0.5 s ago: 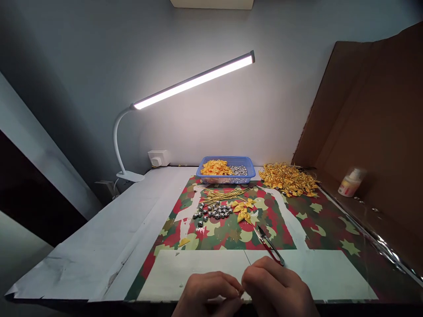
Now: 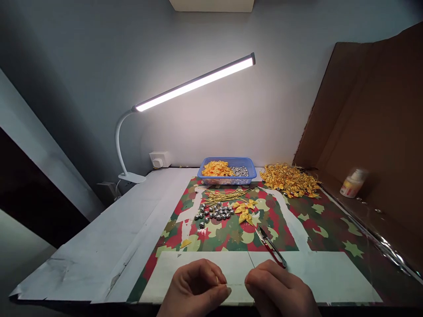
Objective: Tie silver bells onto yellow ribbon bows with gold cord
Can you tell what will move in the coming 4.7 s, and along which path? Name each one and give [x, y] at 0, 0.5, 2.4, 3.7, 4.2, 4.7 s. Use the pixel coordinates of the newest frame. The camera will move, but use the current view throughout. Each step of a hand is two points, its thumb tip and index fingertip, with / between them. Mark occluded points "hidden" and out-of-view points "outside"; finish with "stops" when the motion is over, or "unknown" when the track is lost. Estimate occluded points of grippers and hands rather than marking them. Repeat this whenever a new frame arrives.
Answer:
yellow ribbon bow: [245, 217] [245, 217] [245, 217] [252, 261] [242, 277] [240, 270]
left hand: [233, 286]/[217, 296] [229, 287]/[208, 290] unknown

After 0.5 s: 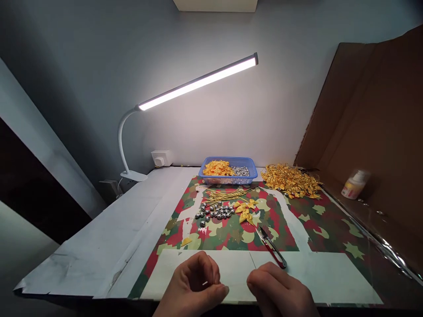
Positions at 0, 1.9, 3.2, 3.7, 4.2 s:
yellow ribbon bow: [246, 217] [246, 217] [252, 260] [242, 275] [241, 268]

